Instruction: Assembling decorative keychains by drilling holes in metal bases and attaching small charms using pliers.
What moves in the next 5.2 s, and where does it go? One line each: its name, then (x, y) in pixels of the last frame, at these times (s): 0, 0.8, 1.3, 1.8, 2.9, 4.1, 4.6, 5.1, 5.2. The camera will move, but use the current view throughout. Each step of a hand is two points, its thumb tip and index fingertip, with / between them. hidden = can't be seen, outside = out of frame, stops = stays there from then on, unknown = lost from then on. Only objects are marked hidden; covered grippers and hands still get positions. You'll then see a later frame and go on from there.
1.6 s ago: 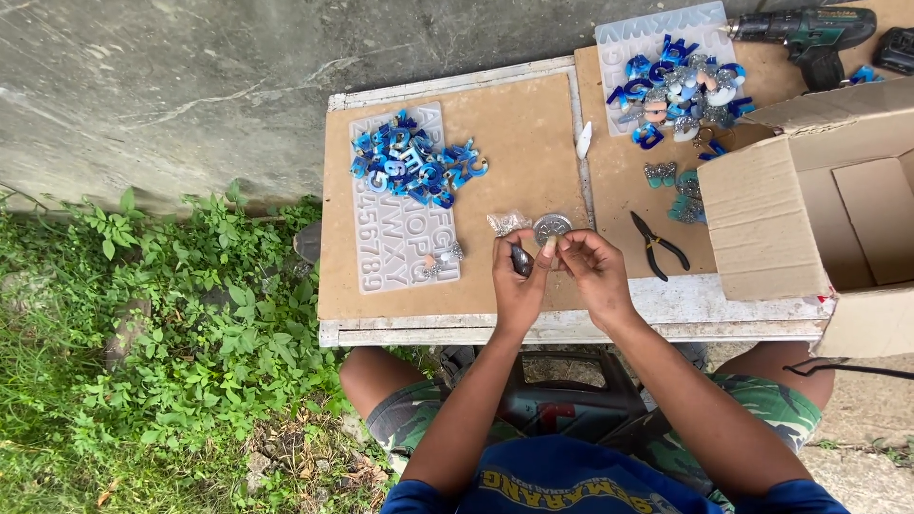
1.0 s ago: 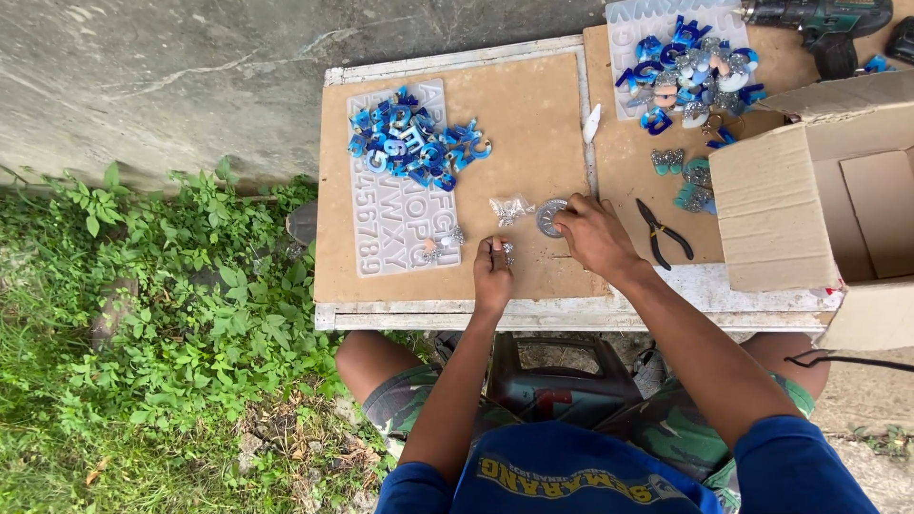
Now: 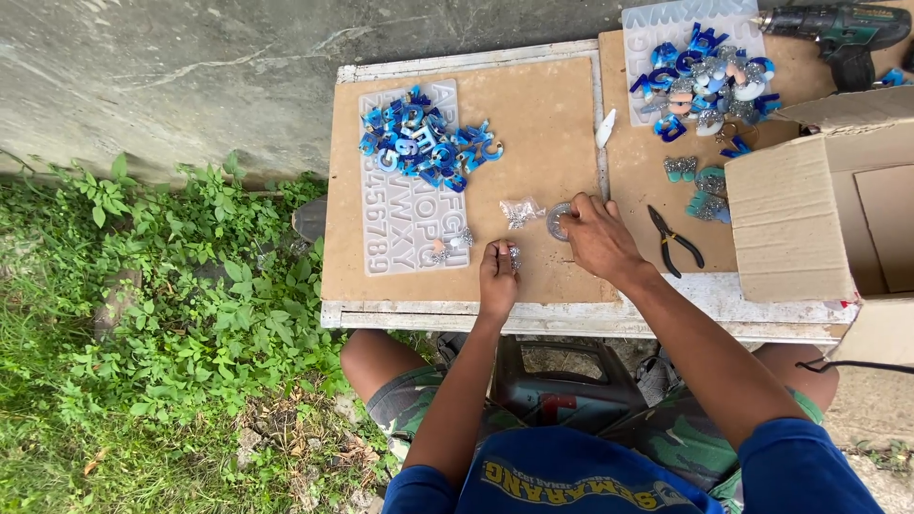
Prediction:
pale blue and silver glitter resin letter: (513, 257) (527, 242) (556, 244) (556, 243) hidden (562, 241) (557, 235) stops
left hand: (500, 245)/(513, 246) (516, 219)/(530, 230) (539, 218)/(557, 230) (542, 219)/(559, 233) (570, 241)/(562, 240) (546, 217)/(559, 225) (555, 221)/(556, 230) (566, 230)/(563, 232) (560, 225)/(557, 227)

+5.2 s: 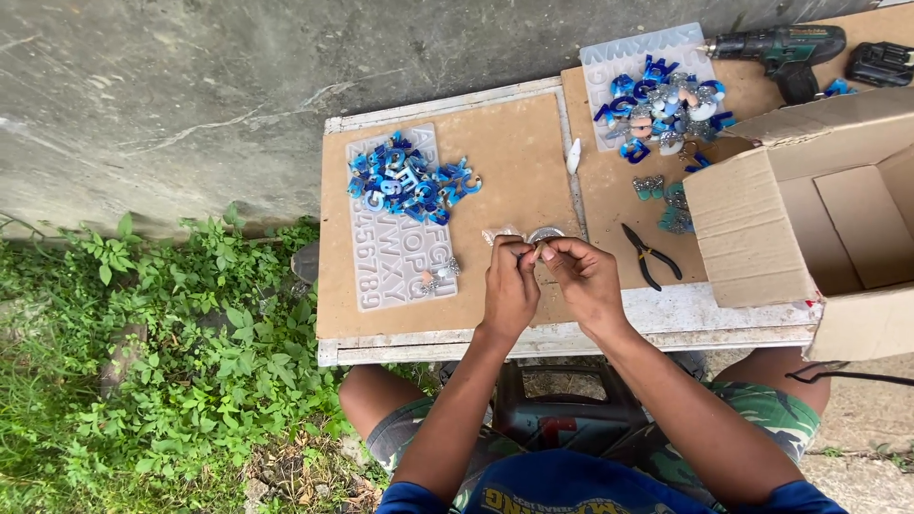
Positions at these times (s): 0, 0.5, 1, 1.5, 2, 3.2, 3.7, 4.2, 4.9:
black-handled pliers: (646, 253) (646, 253) (646, 253) (646, 253) (643, 241) (568, 279) stops
left hand: (530, 250)/(528, 252) (517, 237)/(531, 245) (525, 238)/(534, 246) (513, 236)/(524, 241) (541, 260)/(530, 234) (530, 243)/(538, 247) (533, 245)/(541, 246) (542, 263)/(545, 242) (538, 252)/(524, 220)
right hand: (546, 247)/(539, 248) (546, 248)/(541, 242) (548, 248)/(546, 248) (567, 240)/(562, 226) (641, 251)/(658, 260) (556, 282)/(559, 303) (559, 282)/(564, 305) (561, 285)/(572, 318) (564, 284)/(574, 307)

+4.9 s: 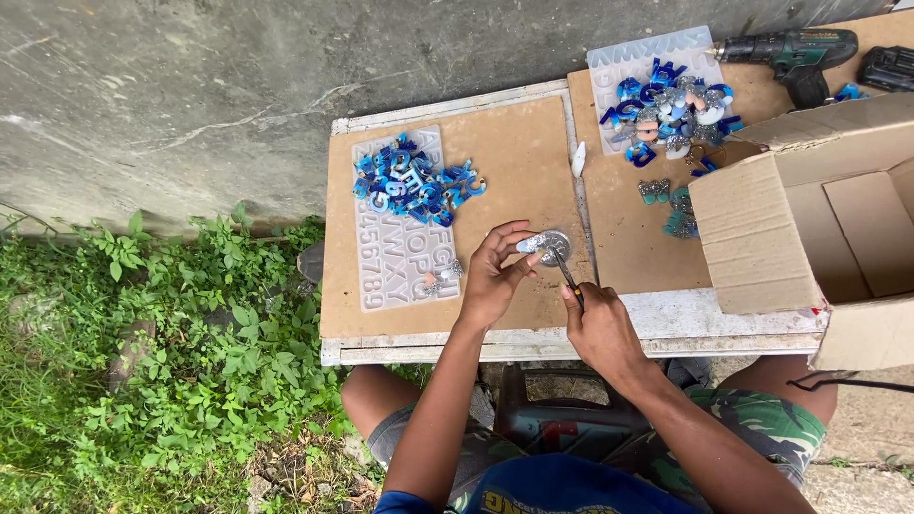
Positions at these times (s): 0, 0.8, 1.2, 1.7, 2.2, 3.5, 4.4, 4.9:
pale blue and silver glitter resin letter: (531, 244) (538, 251) stops
left hand: (539, 255)/(526, 224) (527, 243)/(538, 241) (553, 274)/(549, 239) (547, 272)/(543, 235) (551, 275)/(546, 238) (541, 263)/(526, 225) (539, 265)/(550, 240) (538, 253)/(530, 232)

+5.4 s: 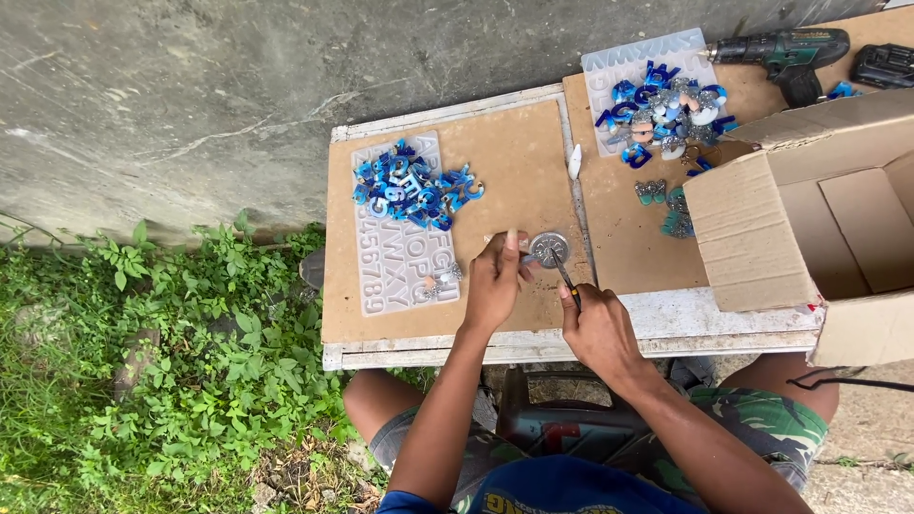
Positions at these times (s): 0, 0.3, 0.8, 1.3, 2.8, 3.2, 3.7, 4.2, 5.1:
left hand: (513, 235)/(529, 237) (547, 269)/(533, 235) (520, 238)/(527, 242) (545, 255)/(532, 230) (533, 259)/(546, 243) (519, 243)/(523, 247) (538, 273)/(540, 246) (535, 260)/(541, 242) (525, 254)/(534, 245)
right hand: (562, 288)/(575, 315) (564, 286)/(575, 312) (563, 289)/(576, 313) (565, 286)/(574, 311) (562, 286)/(573, 311) (560, 292)/(573, 313) (559, 291)/(571, 317) (560, 288)/(561, 308) (559, 283)/(573, 287)

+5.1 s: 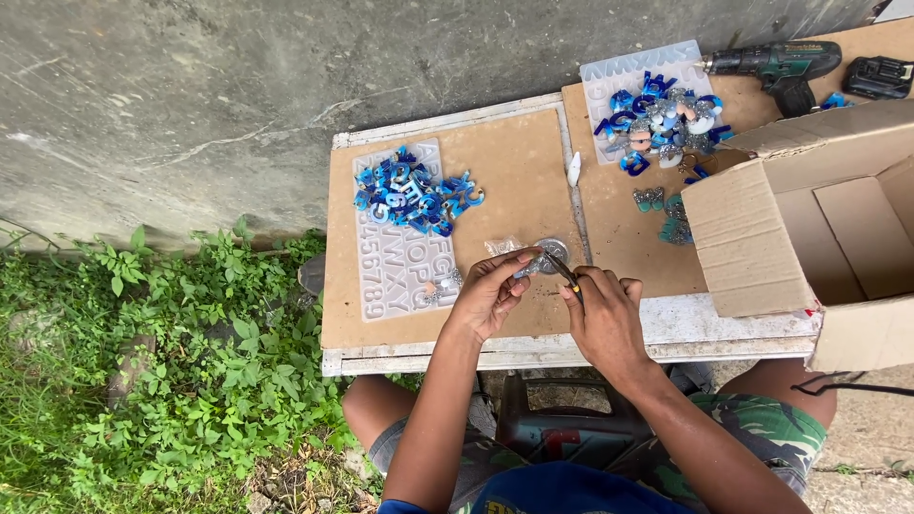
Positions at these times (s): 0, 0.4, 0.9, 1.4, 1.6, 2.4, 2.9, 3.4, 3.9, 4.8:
pale blue and silver glitter resin letter: (531, 266) (540, 268) (546, 260) (549, 258) (532, 254) (539, 273) (545, 275) (542, 263) (541, 264) (508, 274)
black-handled pliers: (571, 281) (574, 281) (577, 286) (576, 286) (589, 280) (579, 278) (582, 279) (604, 273) (636, 257) (640, 254)
left hand: (526, 259)/(535, 250) (537, 261)/(540, 251) (545, 271)/(549, 248) (542, 266)/(544, 252) (539, 267)/(526, 241) (530, 268)/(542, 257) (539, 271)/(545, 255) (551, 277)/(537, 254) (550, 277)/(532, 262) (514, 280)/(504, 274)
right hand: (559, 289)/(573, 292) (562, 290)/(578, 296) (567, 288)/(578, 311) (565, 284)/(569, 309) (578, 274)/(567, 285) (568, 290)/(585, 291) (572, 288)/(589, 296) (594, 274)/(595, 291) (631, 268)/(647, 271) (575, 294)/(578, 287)

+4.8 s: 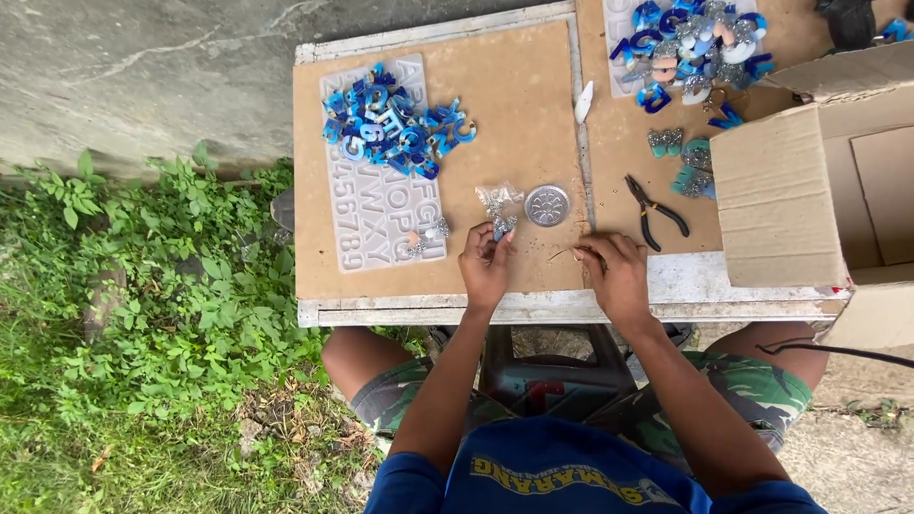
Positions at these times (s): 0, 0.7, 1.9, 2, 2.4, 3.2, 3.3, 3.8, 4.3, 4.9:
pale blue and silver glitter resin letter: (501, 227) (507, 228) (516, 233) (516, 234) (516, 235) (503, 230) (497, 232) (518, 244) (541, 257) (540, 256)
thin toothpick-like stick: (563, 253) (568, 214) (555, 213) (555, 213) (555, 214) (560, 220) (561, 219) (573, 219) (571, 261) (569, 257)
left hand: (508, 233)/(497, 227) (508, 229)/(502, 228) (519, 236)/(511, 234) (519, 236)/(511, 234) (520, 235)/(512, 234) (509, 234)/(502, 232) (502, 234)/(496, 231) (522, 252)/(517, 243) (537, 265)/(532, 269) (544, 265)/(535, 271)
right hand: (575, 253)/(579, 244) (578, 220)/(581, 218) (574, 226)/(569, 224) (573, 227)/(569, 225) (570, 226)/(566, 225) (575, 228)/(569, 227) (574, 227)/(568, 226) (589, 225)/(575, 227) (594, 265)/(576, 272) (591, 264)/(579, 271)

